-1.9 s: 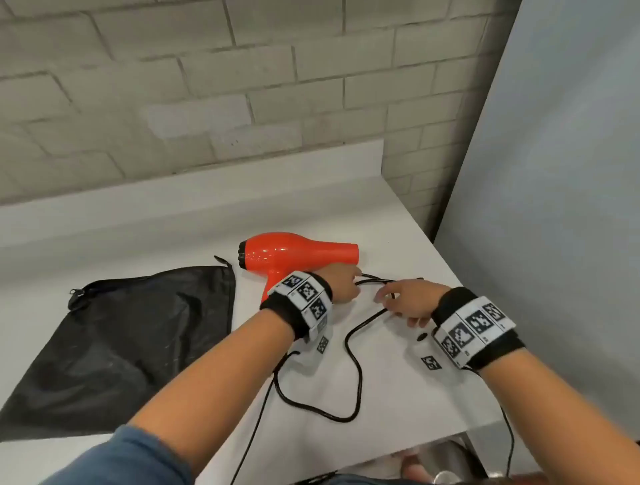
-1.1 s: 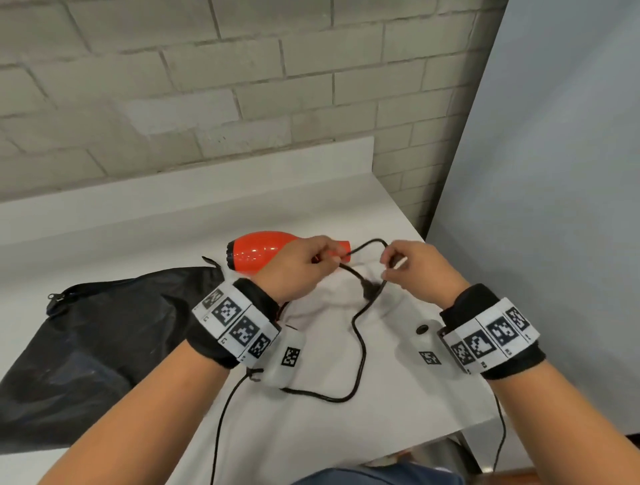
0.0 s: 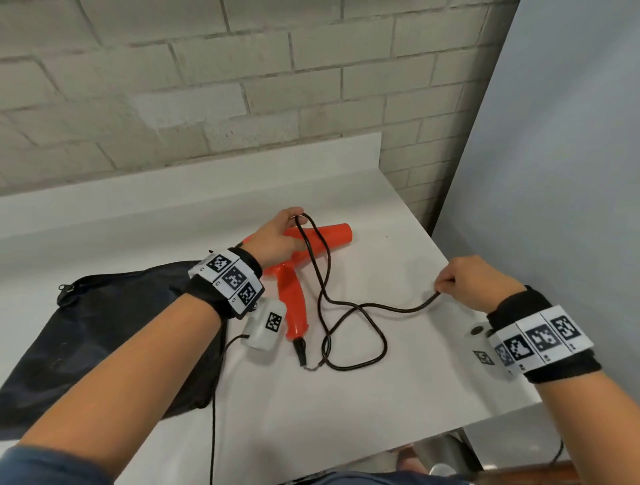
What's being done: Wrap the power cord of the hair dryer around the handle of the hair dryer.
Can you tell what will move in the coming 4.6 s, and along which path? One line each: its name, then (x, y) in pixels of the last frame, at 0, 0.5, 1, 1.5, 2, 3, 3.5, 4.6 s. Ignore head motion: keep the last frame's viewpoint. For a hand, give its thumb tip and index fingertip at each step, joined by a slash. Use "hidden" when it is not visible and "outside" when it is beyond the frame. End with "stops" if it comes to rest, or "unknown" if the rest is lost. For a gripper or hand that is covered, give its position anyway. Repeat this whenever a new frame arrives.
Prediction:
black power cord with plug: (332, 302) (346, 309) (336, 294) (333, 283) (311, 283) (323, 281) (341, 288) (329, 277)
left hand: (302, 244)/(305, 210) (344, 380)/(342, 368) (301, 267)/(308, 277) (291, 249)/(288, 243) (331, 304)/(332, 320) (349, 291)/(346, 303) (340, 313)/(337, 323) (287, 233)/(293, 247)
right hand: (443, 285)/(439, 298) (427, 298)/(414, 304) (434, 327)/(419, 338) (380, 279)/(363, 285) (335, 258)/(325, 263) (347, 287)/(324, 281) (380, 324)/(375, 322) (387, 332)/(407, 336)

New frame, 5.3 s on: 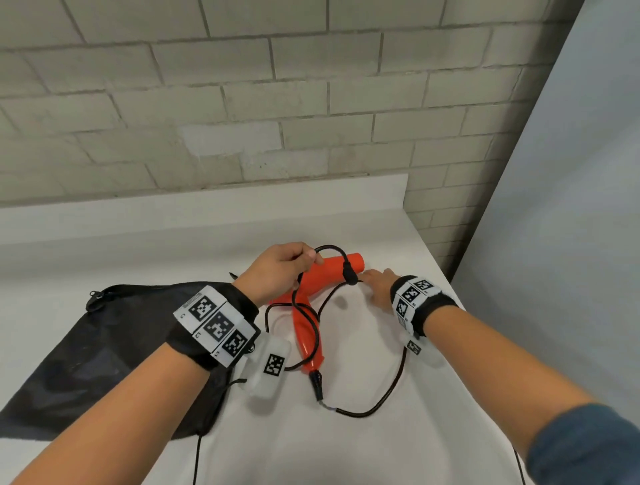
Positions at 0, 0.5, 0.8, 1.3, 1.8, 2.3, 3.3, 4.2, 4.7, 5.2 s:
orange-red hair dryer: (305, 283) (305, 283) (305, 283) (305, 283) (305, 283) (297, 283) (306, 285) (298, 317) (307, 318) (291, 316)
black power cord with plug: (330, 300) (359, 294) (416, 320) (404, 311) (392, 329) (400, 314) (366, 339) (346, 298) (354, 289) (309, 275)
left hand: (313, 249)/(322, 263) (331, 212)/(348, 227) (374, 257)/(385, 259) (336, 346)/(338, 348) (348, 361)/(357, 350) (307, 332)/(294, 330) (305, 310)/(303, 261) (314, 239)/(341, 221) (309, 196)/(321, 215) (282, 175)/(304, 167)
right hand: (373, 299)/(355, 278) (425, 289)/(414, 283) (461, 307)/(443, 296) (414, 336)/(401, 321) (409, 332)/(403, 324) (309, 345)/(321, 328) (364, 291)/(367, 287) (318, 235)/(310, 224) (348, 224)/(333, 217) (306, 298)/(309, 289)

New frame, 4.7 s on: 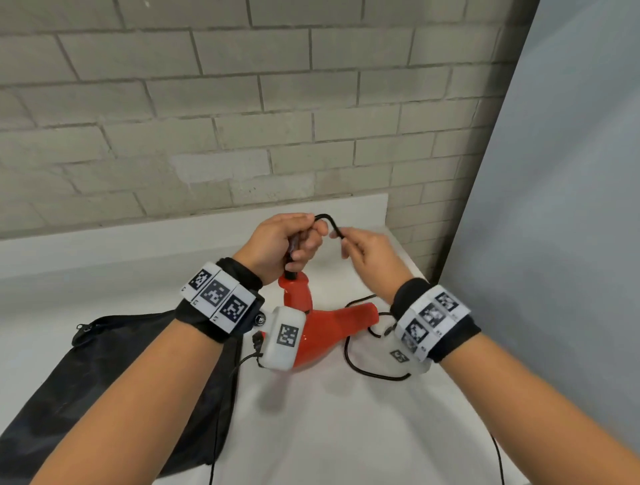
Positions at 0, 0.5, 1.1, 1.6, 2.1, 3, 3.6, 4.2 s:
orange-red hair dryer: (314, 330) (299, 329) (304, 328) (302, 325) (300, 327) (308, 328) (310, 329) (304, 333)
black power cord with plug: (355, 300) (311, 290) (343, 312) (326, 265) (320, 248) (314, 251) (332, 256) (312, 253)
left hand: (310, 215)/(324, 231) (283, 196)/(303, 189) (314, 210)/(352, 251) (310, 226)/(325, 250) (310, 210)/(311, 233) (314, 222)/(333, 212) (327, 220)/(342, 254) (316, 217)/(315, 245)
right hand: (345, 239)/(330, 233) (312, 310)/(312, 303) (315, 206)/(312, 217) (321, 215)/(321, 236) (333, 215)/(325, 228) (342, 297)/(325, 273) (330, 223)/(335, 244) (324, 236)/(320, 246)

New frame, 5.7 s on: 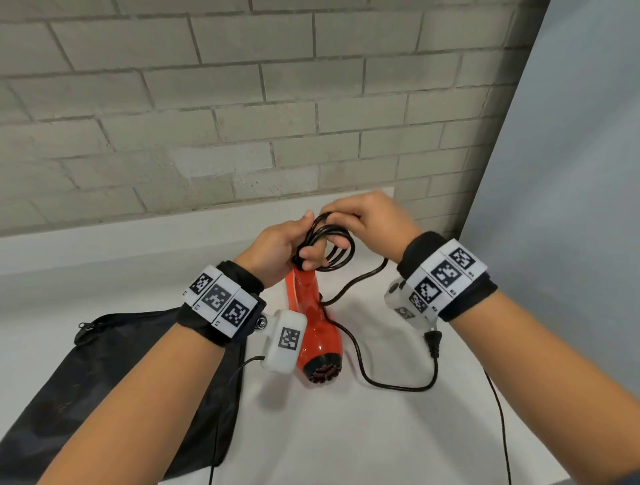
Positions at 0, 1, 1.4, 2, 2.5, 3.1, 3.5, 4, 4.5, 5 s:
orange-red hair dryer: (315, 338) (320, 326) (323, 326) (330, 322) (335, 318) (331, 317) (332, 316) (327, 318) (328, 319) (320, 318)
black power cord with plug: (330, 248) (327, 233) (338, 237) (348, 231) (349, 228) (343, 226) (345, 230) (345, 233) (346, 233) (337, 233)
left hand: (313, 208)/(350, 246) (312, 218)/(323, 203) (322, 216)/(326, 197) (330, 213)/(335, 195) (337, 210)/(342, 197) (334, 211)/(339, 195) (344, 219)/(351, 204) (339, 220)/(351, 212) (335, 215)/(348, 207) (324, 214)/(337, 204)
right hand: (325, 213)/(317, 213) (343, 219)/(331, 234) (401, 263)/(395, 274) (461, 320)/(445, 311) (375, 248)/(365, 233) (346, 237)/(357, 232) (344, 236)/(356, 230) (345, 224)/(333, 225) (401, 240)/(392, 252) (376, 285)/(370, 277)

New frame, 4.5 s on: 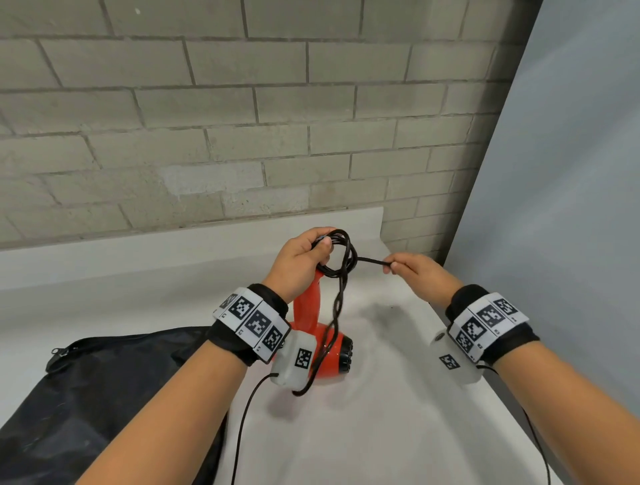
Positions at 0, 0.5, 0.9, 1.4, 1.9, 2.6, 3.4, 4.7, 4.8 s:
orange-red hair dryer: (319, 346) (312, 345) (303, 345) (305, 344) (308, 343) stops
black power cord with plug: (338, 257) (329, 258) (321, 256) (320, 262) (322, 255) stops
left hand: (327, 239)/(340, 232) (316, 239)/(329, 228) (310, 236)/(323, 230) (308, 239)/(324, 238) (310, 235)/(325, 228) (312, 238)/(325, 231) (311, 232)/(327, 231) (316, 237)/(333, 232) (317, 235)/(331, 231)
right hand: (392, 264)/(383, 276) (366, 307)/(360, 299) (329, 265)/(315, 264) (374, 292)/(373, 292) (313, 270)/(306, 250) (343, 261)/(337, 268) (332, 266)/(311, 257) (333, 271)/(319, 246) (336, 250)/(322, 231)

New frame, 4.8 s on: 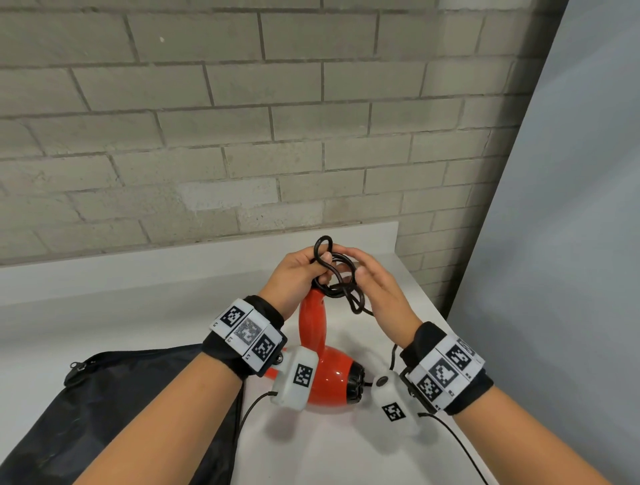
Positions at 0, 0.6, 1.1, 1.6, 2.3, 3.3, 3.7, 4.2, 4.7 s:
orange-red hair dryer: (324, 371) (321, 378) (317, 394) (323, 382) (324, 385) (323, 381) (324, 376) (312, 385) (327, 380)
black power cord with plug: (336, 274) (336, 278) (339, 286) (338, 279) (338, 280) (335, 284) (333, 279) (315, 284) (344, 290)
left hand: (332, 254)/(346, 251) (332, 256)/(347, 254) (333, 268)/(352, 262) (325, 260)/(343, 254) (330, 251)/(344, 260) (321, 253)/(342, 255) (321, 250)/(340, 251) (307, 252)/(326, 254) (326, 250)/(346, 249)
right hand: (352, 271)/(336, 251) (338, 275)/(329, 275) (366, 264)/(362, 271) (348, 295)/(327, 281) (357, 232)/(352, 244) (347, 343)/(330, 343) (357, 336)/(358, 336) (391, 283)/(382, 285) (353, 292)/(345, 293)

